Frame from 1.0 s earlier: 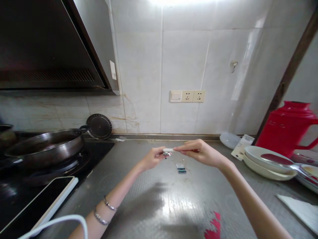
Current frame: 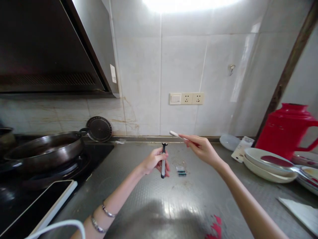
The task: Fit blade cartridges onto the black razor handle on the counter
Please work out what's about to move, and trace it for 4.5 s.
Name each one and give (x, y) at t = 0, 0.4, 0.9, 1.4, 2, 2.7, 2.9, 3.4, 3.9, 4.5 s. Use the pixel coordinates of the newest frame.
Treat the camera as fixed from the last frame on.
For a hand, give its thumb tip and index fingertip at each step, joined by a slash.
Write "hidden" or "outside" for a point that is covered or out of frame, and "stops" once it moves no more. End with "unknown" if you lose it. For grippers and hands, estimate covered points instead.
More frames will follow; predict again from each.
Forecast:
black and grey razor handle: (163, 161) (166, 161) (168, 163) (168, 164) (169, 166) (168, 164) (168, 165) (167, 164) (166, 163) (160, 157)
white toothbrush: (187, 140) (181, 146) (181, 147) (183, 148) (181, 148) (181, 147) (180, 147) (181, 147) (180, 147) (185, 144)
left hand: (169, 155)/(167, 156) (170, 154)/(169, 158) (172, 157)/(172, 165) (173, 158)/(172, 163) (174, 159)/(173, 164) (172, 158)/(172, 162) (171, 158)/(171, 161) (172, 157)/(169, 160) (171, 157)/(170, 160) (165, 151)/(163, 154)
right hand: (186, 142)/(179, 136) (180, 146)/(173, 142) (177, 149)/(172, 147) (177, 149)/(172, 146) (176, 149)/(171, 146) (177, 149)/(172, 146) (176, 149)/(171, 146) (176, 148)/(171, 145) (177, 148)/(171, 145) (181, 144)/(180, 148)

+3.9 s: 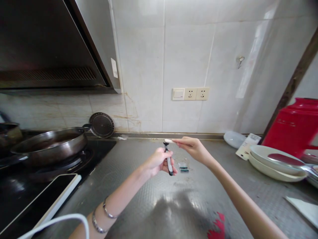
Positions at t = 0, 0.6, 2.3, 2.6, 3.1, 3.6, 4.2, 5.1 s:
black and grey razor handle: (168, 159) (162, 153) (159, 150) stops
white toothbrush: (182, 143) (188, 141) (177, 181) stops
left hand: (173, 153)/(172, 156) (167, 147)/(165, 150) (165, 144)/(163, 147) stops
right hand: (179, 144)/(173, 141) (184, 140)/(182, 144) (185, 159)/(183, 161) (187, 164)/(183, 165) (187, 166)/(184, 167) stops

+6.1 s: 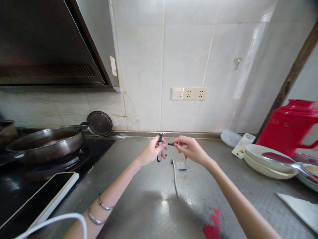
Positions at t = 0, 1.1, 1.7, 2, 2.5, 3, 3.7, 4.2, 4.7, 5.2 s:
black and grey razor handle: (160, 148) (159, 148) (158, 147) (157, 140) (161, 143) (166, 148) (167, 150) stops
dark teal blade cartridge: (172, 144) (170, 143) (170, 141) (169, 134) (171, 132) (169, 131) (169, 133) stops
left hand: (167, 144)/(164, 144) (167, 144)/(164, 144) (166, 142)/(163, 142) (163, 138)/(164, 139) (166, 143)/(167, 144) (173, 150)/(168, 148) (175, 152)/(169, 148) (176, 151)/(169, 149) stops
right hand: (176, 146)/(171, 145) (173, 146)/(167, 142) (176, 144)/(170, 141) (175, 137)/(170, 134) (175, 134)/(172, 132) (175, 135)/(171, 132) stops

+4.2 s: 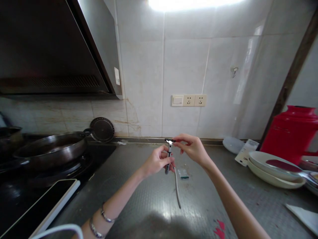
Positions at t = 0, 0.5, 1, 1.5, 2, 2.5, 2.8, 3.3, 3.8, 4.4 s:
black and grey razor handle: (168, 157) (169, 157) (170, 157) (171, 157) (171, 157) (169, 156) (169, 156) (167, 154) (162, 149) (160, 149)
dark teal blade cartridge: (170, 140) (171, 140) (171, 140) (171, 141) (169, 142) (170, 139) (169, 139) (169, 138) (165, 134) (161, 134)
left hand: (176, 158)/(170, 156) (176, 157)/(171, 155) (177, 156)/(171, 155) (177, 155)/(172, 155) (179, 156)/(172, 156) (177, 157)/(170, 155) (177, 156)/(170, 155) (174, 154)/(168, 153) (166, 145)/(167, 145) (162, 144)/(166, 144)
right hand: (175, 144)/(171, 141) (175, 144)/(172, 141) (175, 144)/(173, 141) (175, 144)/(173, 142) (175, 144)/(172, 142) (176, 143)/(172, 140) (175, 142)/(171, 140) (176, 143)/(172, 137) (176, 143)/(174, 145) (159, 157)/(165, 165)

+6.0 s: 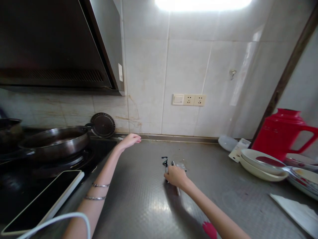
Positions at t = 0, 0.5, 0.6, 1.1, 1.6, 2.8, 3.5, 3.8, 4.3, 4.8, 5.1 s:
dark teal blade cartridge: (164, 157) (164, 157) (164, 157) (165, 157) (165, 158) (172, 161) (183, 167) stops
left hand: (143, 138)/(143, 140) (151, 146)/(152, 147) (155, 150)/(155, 151) (162, 157)/(162, 157) (164, 157)/(164, 161) (170, 159)/(170, 159) (184, 175)/(183, 160) (183, 174)/(182, 161) (183, 175)/(182, 160) (182, 167)/(178, 153) (160, 155)/(158, 149)

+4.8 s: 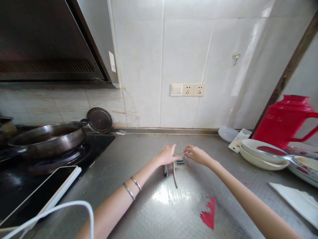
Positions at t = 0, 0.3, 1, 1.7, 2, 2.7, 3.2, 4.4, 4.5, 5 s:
black and grey razor handle: (166, 169) (166, 169) (165, 167) (172, 162) (184, 160) (215, 165) (215, 163) (217, 167) stops
white toothbrush: (174, 172) (174, 172) (174, 172) (174, 174) (175, 168) (175, 169) (175, 167) (228, 164) (231, 168) (226, 169)
dark teal blade cartridge: (163, 155) (163, 155) (163, 155) (170, 148) (181, 146) (207, 155) stops
left hand: (180, 159)/(176, 146) (158, 148)/(156, 142) (169, 171)/(161, 173) (172, 166)/(169, 167) (189, 167)/(181, 166) (175, 171)/(172, 171) (174, 169)/(172, 169) (194, 166)/(190, 158) (186, 165)/(184, 155) (177, 165)/(177, 157)
right hand: (186, 154)/(184, 154) (194, 156)/(190, 154) (190, 163)/(185, 159) (177, 160)/(176, 163) (182, 157)/(182, 161) (214, 164)/(217, 169) (215, 165)/(218, 169) (223, 158)/(225, 164) (227, 162)/(229, 167) (224, 165)/(224, 168)

